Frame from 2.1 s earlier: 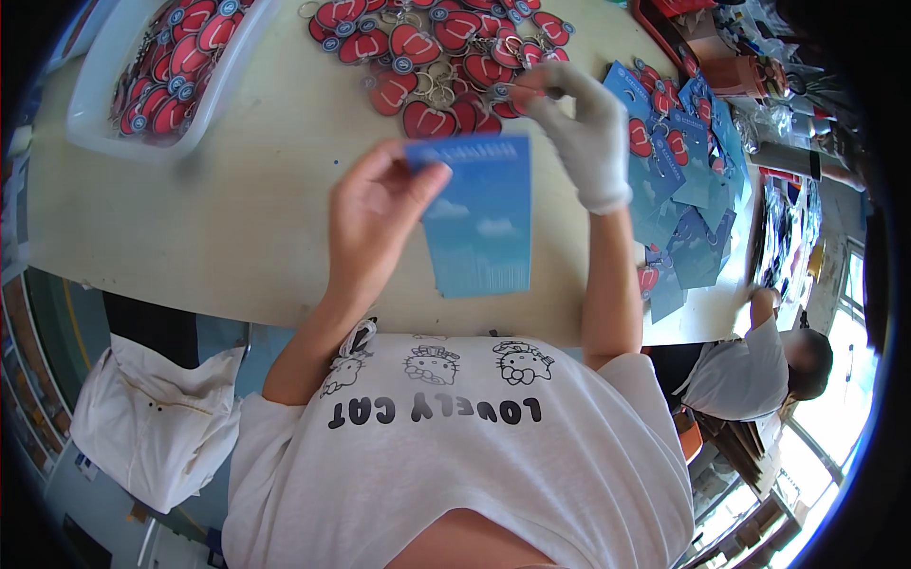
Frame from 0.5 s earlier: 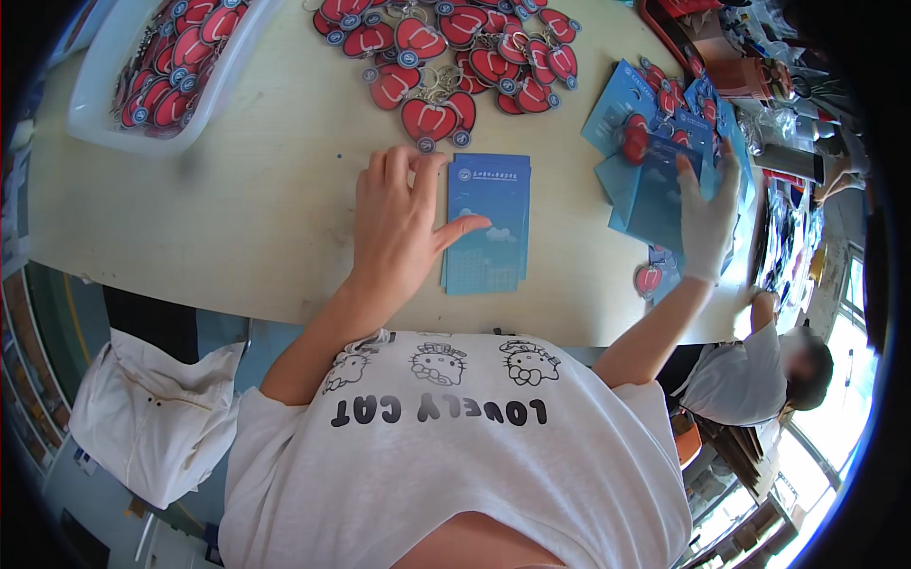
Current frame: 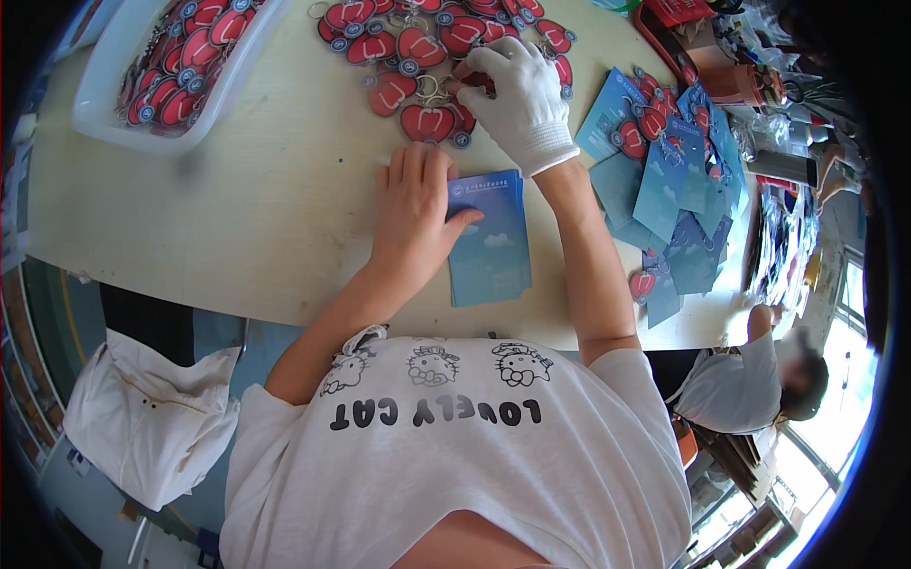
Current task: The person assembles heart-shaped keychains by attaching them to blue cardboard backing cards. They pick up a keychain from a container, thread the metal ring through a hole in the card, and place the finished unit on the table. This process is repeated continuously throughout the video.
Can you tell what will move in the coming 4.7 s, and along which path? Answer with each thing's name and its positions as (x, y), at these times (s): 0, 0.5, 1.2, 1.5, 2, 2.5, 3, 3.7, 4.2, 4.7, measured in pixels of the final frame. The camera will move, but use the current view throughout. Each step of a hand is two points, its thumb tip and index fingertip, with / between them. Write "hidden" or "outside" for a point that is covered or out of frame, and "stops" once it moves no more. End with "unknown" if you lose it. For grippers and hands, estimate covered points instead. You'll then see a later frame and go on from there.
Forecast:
blue backing card: (487, 235) (475, 192) (502, 165) (505, 171) (628, 201) (640, 184) (640, 184) (640, 184) (640, 184) hidden
blue backing card: hidden (486, 277) (486, 277) (486, 277) (486, 277) (470, 220) (465, 192) (490, 170) (499, 178) (661, 200)
red heart keychain: (477, 85) (513, 98) (506, 199) (488, 219) (585, 199) (624, 129) stops
red heart keychain: hidden hidden hidden hidden hidden (481, 98) (488, 100) (509, 197) (488, 228) (620, 164)
left hand: (471, 212)/(451, 167) (448, 172)/(436, 161) (493, 174)/(483, 146) (478, 163)/(478, 131) (472, 212)/(450, 154) (451, 220)/(412, 155) (439, 181)/(420, 155) (492, 156)/(487, 130) (488, 152)/(480, 113) (474, 220)/(457, 148)
right hand: (457, 88)/(473, 72) (577, 130)/(571, 108) (528, 174)/(550, 138) (533, 176)/(548, 105) (649, 192)/(663, 141) (478, 107)/(477, 89) (499, 107)/(494, 89) (528, 154)/(528, 123) (534, 164)/(532, 105) (689, 181)/(707, 148)

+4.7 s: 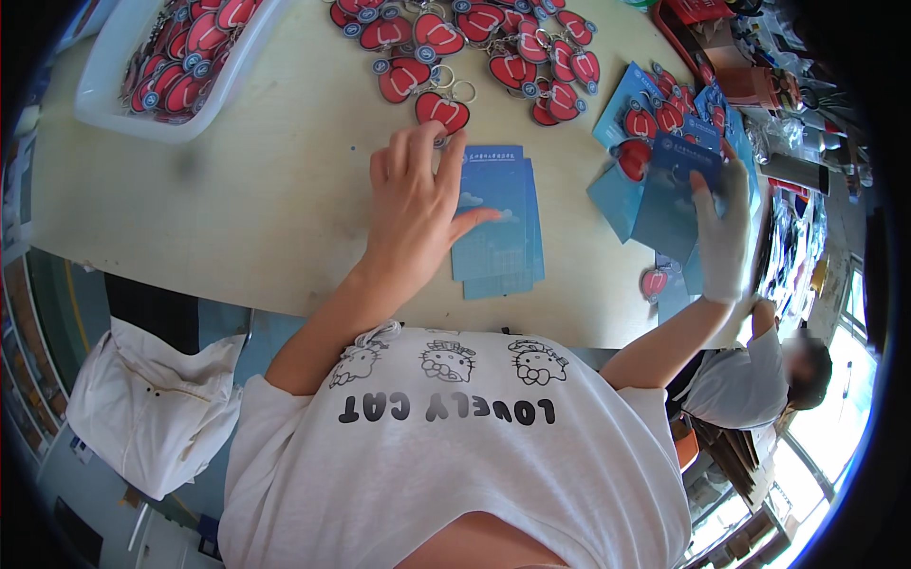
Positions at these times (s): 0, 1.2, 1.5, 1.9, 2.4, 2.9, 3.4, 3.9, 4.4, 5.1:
blue backing card: (491, 212) (502, 161) (513, 159) (519, 132) (542, 180) (531, 181) (654, 186) (673, 133) stops
blue backing card: hidden (499, 262) (499, 262) (499, 262) (499, 262) (499, 262) (499, 262) (500, 240) (458, 171) (503, 167)
blue backing card: hidden hidden hidden hidden hidden hidden hidden hidden (488, 205) (486, 153)
red heart keychain: (635, 158) (646, 124) (646, 124) hidden hidden hidden hidden hidden hidden hidden
red heart keychain: (441, 112) (513, 151) (533, 148) (532, 187) (527, 211) (511, 223) (611, 167) (611, 106) stops
red heart keychain: hidden (407, 81) (407, 81) (407, 81) (407, 81) (407, 81) (407, 81) (402, 79) (578, 156) (500, 236)
left hand: (488, 211)/(472, 138) (487, 123)/(488, 121) (521, 150)/(507, 112) (501, 139)/(490, 104) (537, 164)/(531, 132) (512, 156)/(494, 96) (516, 222)/(508, 132) (484, 221)/(469, 179) (439, 134)/(425, 127) (479, 148)/(478, 131)
right hand: (704, 179)/(722, 147) (529, 163)/(528, 132) (544, 156)/(555, 116) (561, 170)/(590, 125) (557, 155)/(611, 92) (553, 163)/(583, 95) (687, 177)/(712, 129) (464, 78)/(462, 60) (582, 157)/(567, 117) (535, 163)/(535, 105)

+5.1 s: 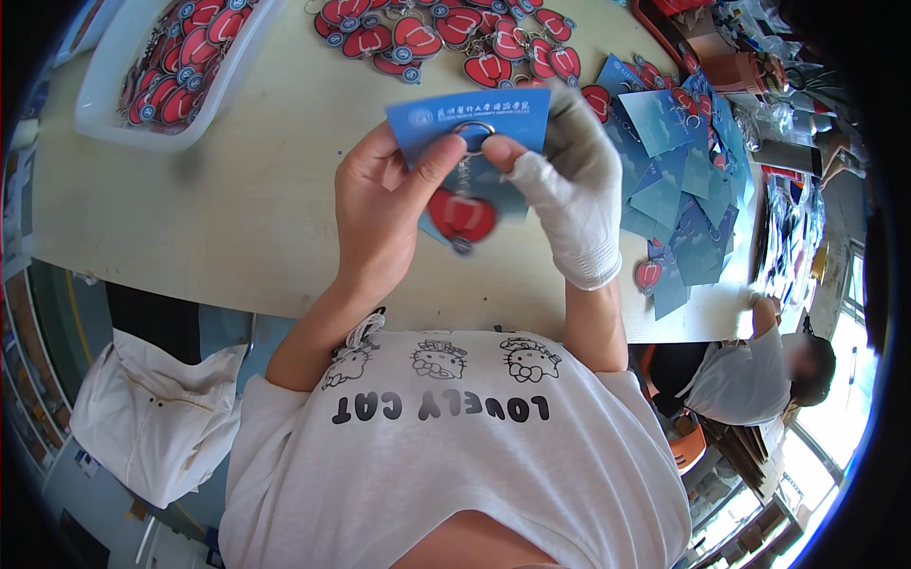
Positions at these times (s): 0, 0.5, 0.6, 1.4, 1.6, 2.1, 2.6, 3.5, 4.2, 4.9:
blue backing card: (470, 154) (479, 198) (532, 197) hidden hidden hidden hidden hidden hidden hidden
blue backing card: (466, 149) (460, 106) (460, 106) (477, 159) (458, 190) (424, 245) (478, 169) (481, 146) (697, 168) (647, 91)
red heart keychain: (461, 215) (462, 244) (476, 226) hidden hidden hidden hidden hidden hidden hidden
red heart keychain: hidden hidden hidden (481, 35) (543, 65) (513, 149) (470, 203) (469, 193) (665, 171) (619, 117)
pile of red heart keychains: (450, 37) (450, 37) (450, 37) (450, 37) (450, 37) (450, 37) (450, 37) (450, 37) (450, 37) (466, 8)
pile of blue cards with keychains: (675, 178) (675, 178) (675, 178) (675, 178) (675, 178) (675, 178) (675, 178) (675, 178) (675, 178) (660, 166)
left hand: (455, 143)/(455, 126) (476, 167)/(457, 111) (483, 185)/(457, 119) (489, 203)/(450, 129) (451, 238)/(441, 162) (414, 237)/(398, 189) (457, 166)/(453, 134) (469, 140)/(471, 110) (544, 163)/(562, 134) (550, 86)/(578, 54)
right hand: (513, 155)/(510, 99) (509, 187)/(518, 112) (570, 185)/(572, 108) (540, 37)/(531, 16) (589, 81)/(585, 51) (565, 158)/(558, 124) (516, 165)/(522, 150) (505, 160)/(543, 112) (708, 167)/(735, 151) (643, 160)/(657, 119)

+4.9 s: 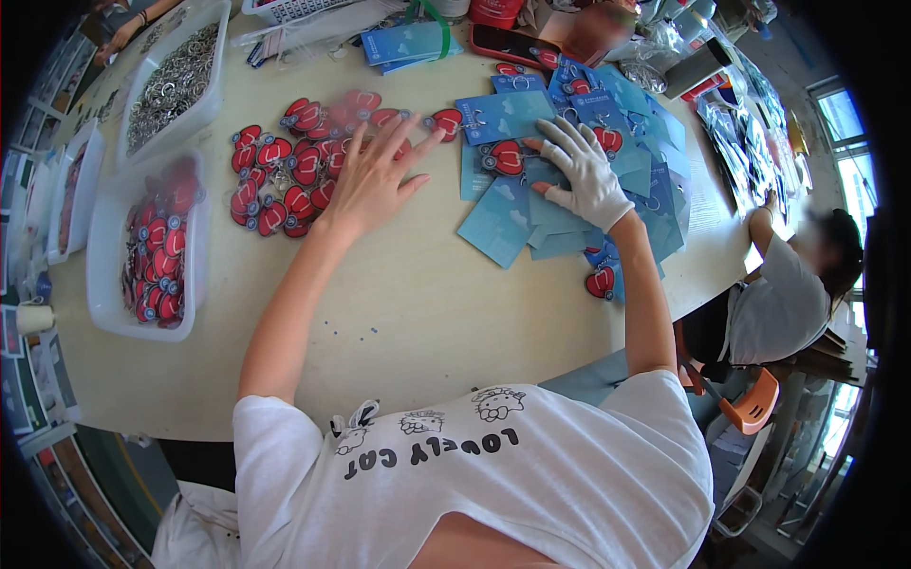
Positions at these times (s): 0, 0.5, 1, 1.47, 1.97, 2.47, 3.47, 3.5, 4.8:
red heart keychain: (507, 156) (463, 120) (463, 120) (463, 120) (463, 120) (463, 120) hidden hidden hidden
pile of red heart keychains: (320, 159) (287, 162) stops
pile of blue cards with keychains: (576, 171) (584, 165) (597, 155) stops
stack of clear zip bags: (325, 31) (325, 31) (325, 31) (322, 30) (298, 35) (305, 29) (408, 156) (422, 179) (396, 314)
left hand: (427, 173)/(434, 131) (371, 181)/(374, 151) (392, 178)/(370, 149) (318, 102)/(312, 97) (278, 57)/(276, 57) (286, 44)/(271, 39) (398, 192)/(382, 145) (405, 216)/(390, 170) (401, 314)/(385, 267)
right hand: (542, 183)/(532, 140) (487, 200)/(471, 171) (374, 47)/(344, 18) (360, 15)/(360, 8) (326, 43)/(341, 28) (331, 33)/(330, 23) (425, 188)/(417, 166) (422, 217)/(413, 188) (478, 301)/(473, 266)

